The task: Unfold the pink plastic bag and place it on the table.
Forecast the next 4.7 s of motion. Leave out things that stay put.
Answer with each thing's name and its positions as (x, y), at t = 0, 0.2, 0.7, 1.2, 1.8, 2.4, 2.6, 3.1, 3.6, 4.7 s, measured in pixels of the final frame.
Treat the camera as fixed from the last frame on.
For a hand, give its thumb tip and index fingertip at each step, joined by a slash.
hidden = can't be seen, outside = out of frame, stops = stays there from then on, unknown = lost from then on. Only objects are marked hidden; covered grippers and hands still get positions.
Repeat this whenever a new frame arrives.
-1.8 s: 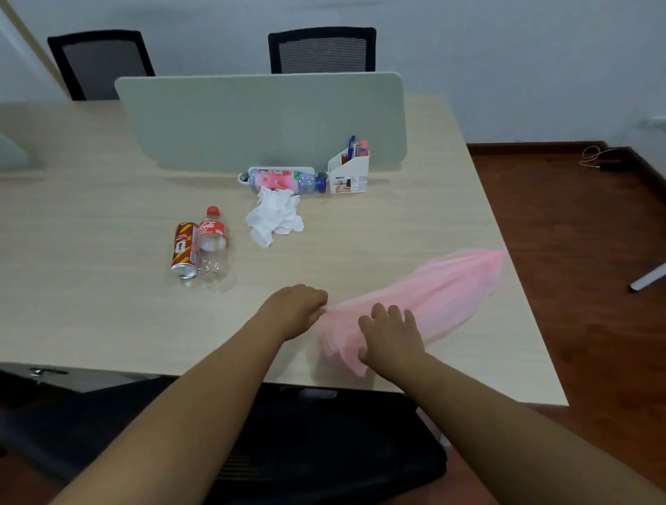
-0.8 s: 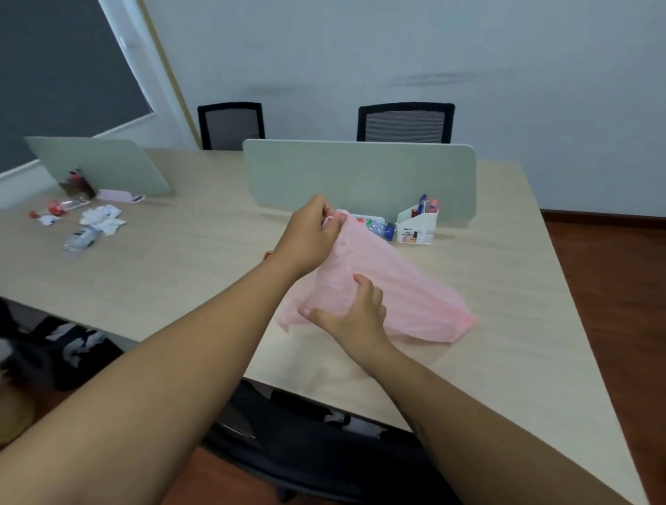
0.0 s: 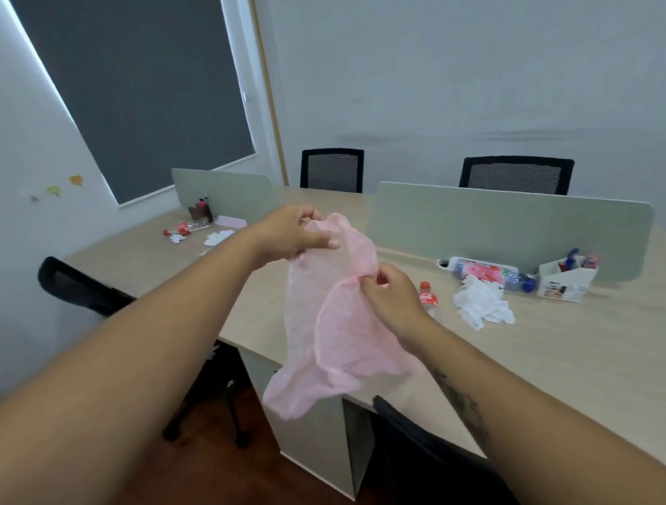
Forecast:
pink plastic bag: (333, 318) (301, 299) (252, 263) (252, 247) (295, 212) (302, 217) (304, 236) (292, 238) (302, 235) (322, 238)
left hand: (340, 243)/(326, 234) (271, 231)/(271, 239) (224, 182)/(217, 196) (213, 203)/(216, 212) (263, 183)/(270, 177) (300, 174)/(288, 172) (295, 218)/(288, 225) (282, 205)/(280, 210) (284, 189)/(277, 198) (303, 190)/(294, 202)
right hand: (365, 276)/(369, 290) (341, 252)/(342, 269) (266, 230)/(304, 218) (309, 263)/(305, 261) (346, 192)/(345, 205) (323, 200)/(320, 208) (328, 206)/(324, 215) (324, 208)/(329, 223) (349, 209)/(341, 225) (369, 226)/(370, 235)

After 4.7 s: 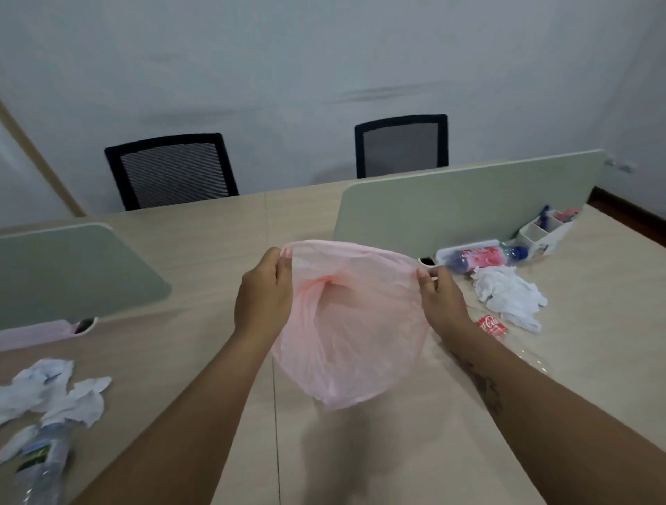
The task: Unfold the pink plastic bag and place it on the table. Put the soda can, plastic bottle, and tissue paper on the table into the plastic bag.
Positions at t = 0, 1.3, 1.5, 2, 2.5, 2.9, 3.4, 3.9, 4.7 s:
pink plastic bag: (352, 321) (414, 327) (412, 334) (419, 331) (395, 330) (407, 328) (405, 330) (421, 320) (428, 303)
clear Coca-Cola bottle: (502, 336) (502, 336) (502, 336) (493, 356) (439, 347) (492, 369) (392, 331) stops
crumpled white tissue paper: (509, 296) (509, 296) (509, 296) (509, 296) (509, 296) (509, 296) (509, 296) (509, 296) (468, 314)
left hand: (285, 249)/(278, 281) (377, 278)/(368, 305) (377, 282)/(366, 309) (387, 280)/(383, 305) (374, 260)/(373, 280) (389, 256)/(383, 280) (379, 277)/(372, 302) (405, 271)/(408, 288) (404, 233)/(411, 250)
right hand: (421, 268)/(421, 280) (419, 344)/(424, 328) (478, 367)/(486, 343) (512, 400)/(514, 363) (467, 374)/(459, 350) (532, 401)/(512, 377) (435, 358)/(431, 345) (489, 310)/(502, 273) (470, 297)/(468, 300)

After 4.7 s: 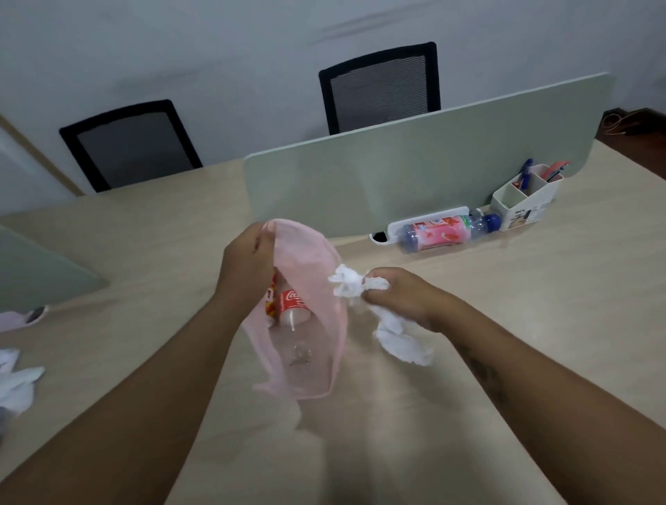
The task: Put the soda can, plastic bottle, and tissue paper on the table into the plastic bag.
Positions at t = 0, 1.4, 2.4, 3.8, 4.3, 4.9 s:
pink plastic bag: (300, 307) (310, 278) (256, 309) (217, 313) (204, 327) (371, 393)
red and yellow soda can: (271, 302) hidden hidden hidden (162, 380) (297, 446)
clear Coca-Cola bottle: (296, 321) (296, 321) (296, 321) (296, 321) (278, 337) (399, 349)
crumpled white tissue paper: (380, 310) (289, 323) (289, 323) (289, 323) (229, 318) (342, 399)
pink-labelled bottle with blue cap: (445, 231) (450, 239) (252, 274) (167, 339) (196, 365) (367, 367)
left hand: (267, 222)/(280, 243) (292, 204)/(302, 220) (207, 212)/(224, 234) (104, 231)/(139, 251) (43, 224)/(72, 254) (257, 249)/(289, 273)
right hand: (367, 295)/(366, 298) (426, 255)/(431, 231) (263, 301)/(306, 248) (298, 359)/(315, 357) (383, 321)/(378, 321) (652, 379)/(631, 381)

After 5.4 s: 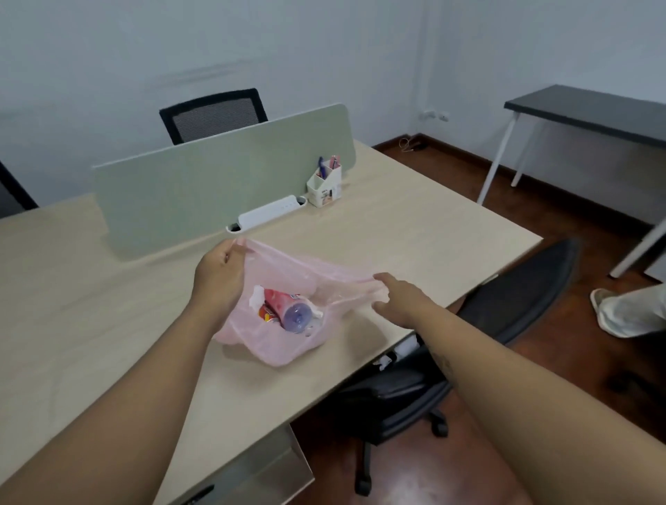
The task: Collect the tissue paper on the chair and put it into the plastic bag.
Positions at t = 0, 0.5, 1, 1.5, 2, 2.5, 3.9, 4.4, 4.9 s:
pink plastic bag: (291, 300) (297, 318) (288, 326) (307, 330) (327, 320) (336, 316) (337, 312) (339, 319) (346, 327)
black mesh office chair: (458, 349) (464, 385) (497, 423) (544, 434) stops
torn white tissue paper: (398, 352) (398, 352) (398, 352) (398, 352) (504, 416) (518, 429) (483, 403) (490, 416) (501, 441)
left hand: (239, 238)/(252, 260) (265, 261)/(275, 280) (281, 293)/(291, 311) (304, 306)/(305, 328) (319, 296)/(323, 307) (338, 297)/(344, 306) (342, 297)/(348, 309) (342, 301)/(347, 313) (352, 315)/(353, 322)
right hand: (375, 302)/(376, 276) (437, 386)/(465, 369) (508, 437)/(526, 412) (475, 460)/(476, 396) (476, 460)/(479, 396) (480, 453)/(484, 397) (458, 427)/(455, 388) (462, 399)/(461, 392) (485, 471)/(477, 462)

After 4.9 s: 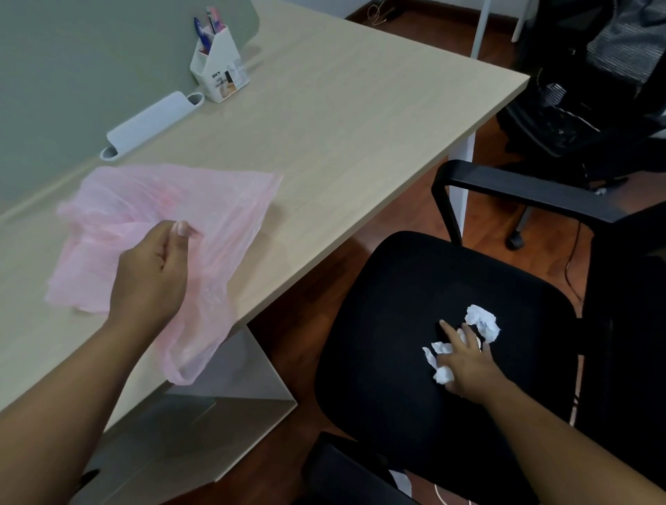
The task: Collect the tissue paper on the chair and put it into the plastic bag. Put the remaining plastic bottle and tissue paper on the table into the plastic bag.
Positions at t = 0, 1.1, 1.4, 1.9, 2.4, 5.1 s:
pink plastic bag: (182, 245) (142, 233) (87, 231) outside outside outside
pink-labelled bottle with blue cap: (153, 256) (153, 256) (153, 256) (153, 256) (153, 256) (100, 411)
black mesh office chair: (494, 349) (494, 349) (494, 349) (494, 349) (494, 349) outside
torn white tissue paper: (461, 344) (437, 318) (258, 234) outside outside hidden
left hand: (182, 224)/(202, 235) (123, 188)/(153, 213) outside/(15, 166) outside outside unknown
right hand: (440, 379)/(433, 369) (431, 322)/(432, 315) (237, 238)/(250, 240) outside outside outside

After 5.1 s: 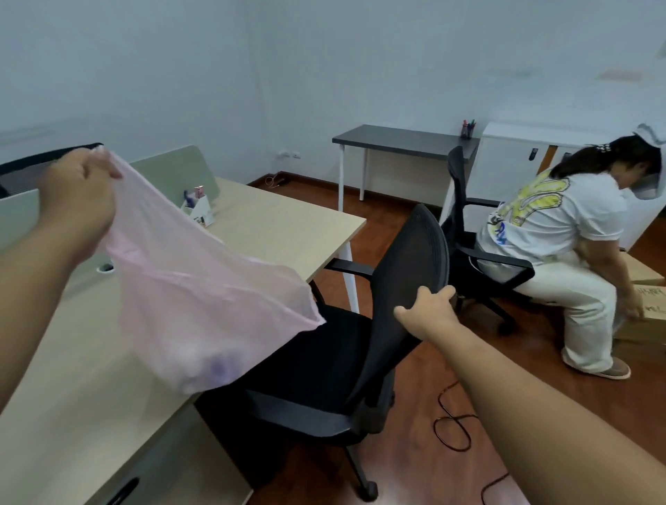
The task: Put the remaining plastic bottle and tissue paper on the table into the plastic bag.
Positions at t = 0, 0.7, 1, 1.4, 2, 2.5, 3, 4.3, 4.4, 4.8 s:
pink plastic bag: (198, 292) (131, 324) (97, 325) (51, 346) outside outside outside outside outside outside
pink-labelled bottle with blue cap: (213, 367) hidden hidden hidden hidden hidden outside outside stops
black mesh office chair: (364, 338) (309, 302) (311, 303) (311, 287) hidden hidden hidden hidden hidden hidden
torn white tissue paper: hidden hidden hidden (61, 394) outside outside outside outside stops
left hand: (97, 151)/(122, 179) (0, 149)/(25, 180) outside outside unknown
right hand: (400, 307)/(421, 297) (266, 309)/(282, 295) (255, 308)/(274, 288) (72, 362)/(92, 316) outside outside outside outside outside outside

